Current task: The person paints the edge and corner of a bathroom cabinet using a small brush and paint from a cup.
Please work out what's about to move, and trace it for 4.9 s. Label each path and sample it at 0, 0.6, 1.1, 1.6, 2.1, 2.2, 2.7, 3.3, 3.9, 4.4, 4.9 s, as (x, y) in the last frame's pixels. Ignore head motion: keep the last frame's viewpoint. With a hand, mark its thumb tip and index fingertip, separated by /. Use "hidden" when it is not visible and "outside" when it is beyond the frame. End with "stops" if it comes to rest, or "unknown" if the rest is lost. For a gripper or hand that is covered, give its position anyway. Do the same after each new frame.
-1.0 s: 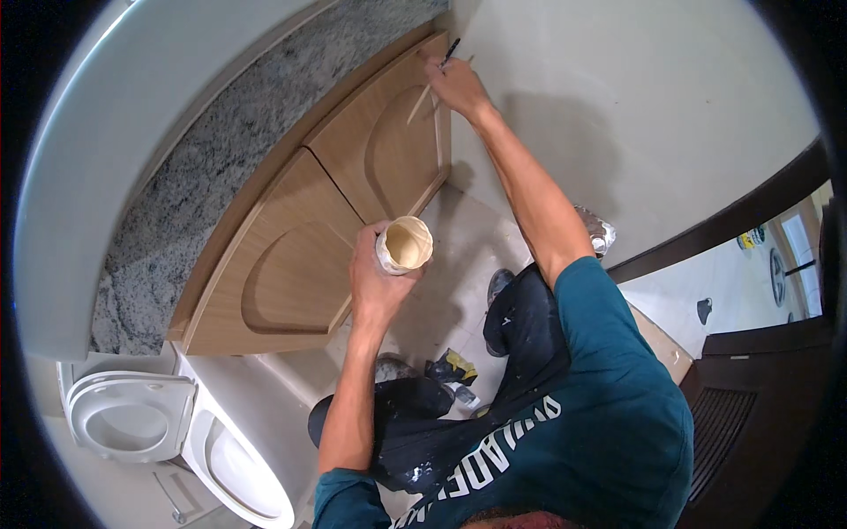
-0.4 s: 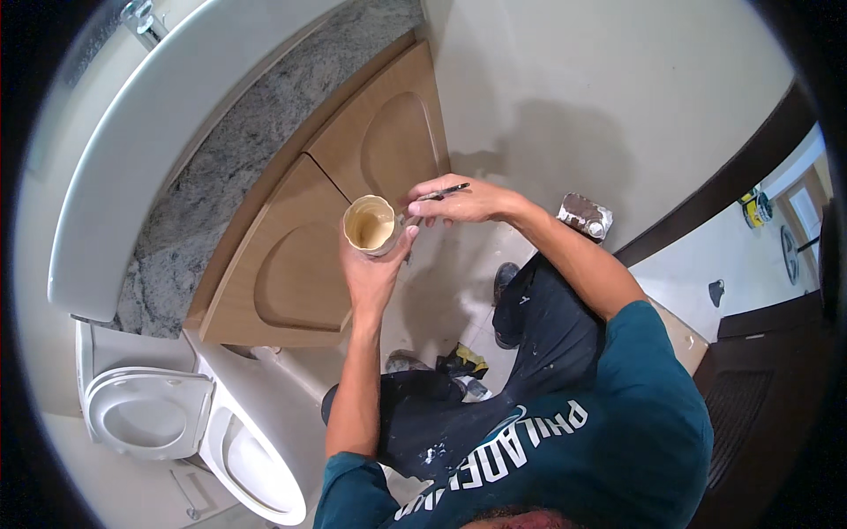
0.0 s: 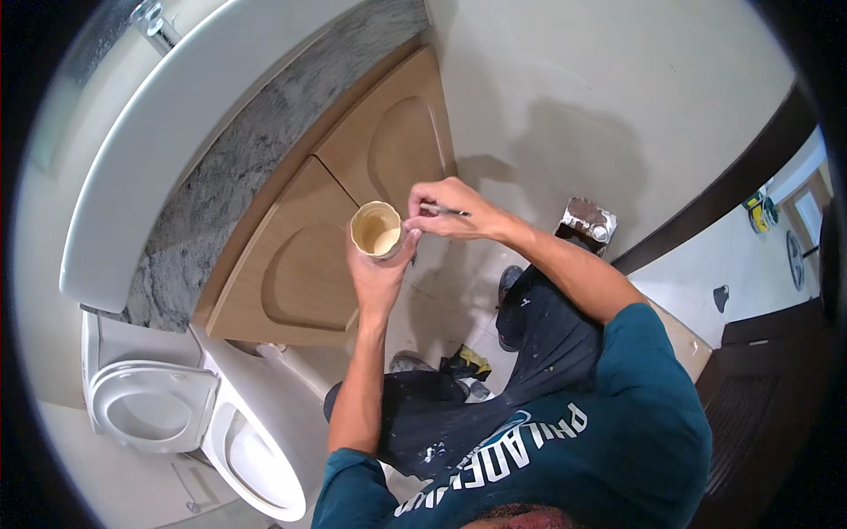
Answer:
small thin paintbrushes: (434, 209) (444, 19) hidden hidden hidden hidden hidden hidden hidden hidden hidden
right hand: (412, 225)/(416, 213) (435, 22)/(441, 18) (426, 25)/(434, 21) (417, 39)/(423, 34) (421, 38)/(433, 34) (422, 39)/(434, 34) (418, 40)/(426, 35) (419, 39)/(435, 36) (408, 38)/(424, 36) stops

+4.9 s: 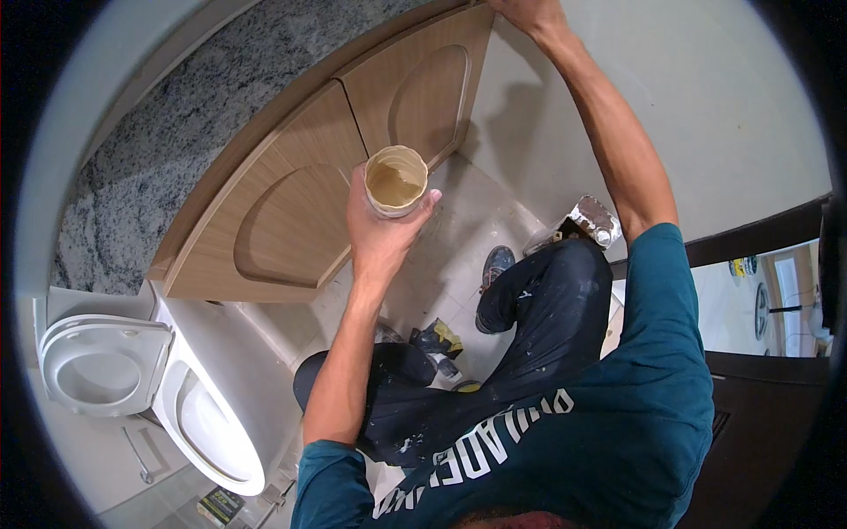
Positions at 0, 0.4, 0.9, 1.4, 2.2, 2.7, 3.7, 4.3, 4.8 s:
cup of beige paint: (394, 181) (397, 180) (398, 180) (395, 181) (399, 179) (402, 178) (403, 178) (448, 208) (479, 251)
small thin paintbrushes: hidden hidden hidden hidden hidden hidden hidden (560, 91) (473, 203)
right hand: outside outside outside outside outside outside (454, 4)/(474, 0) (569, 86)/(559, 85) (503, 207)/(478, 204)

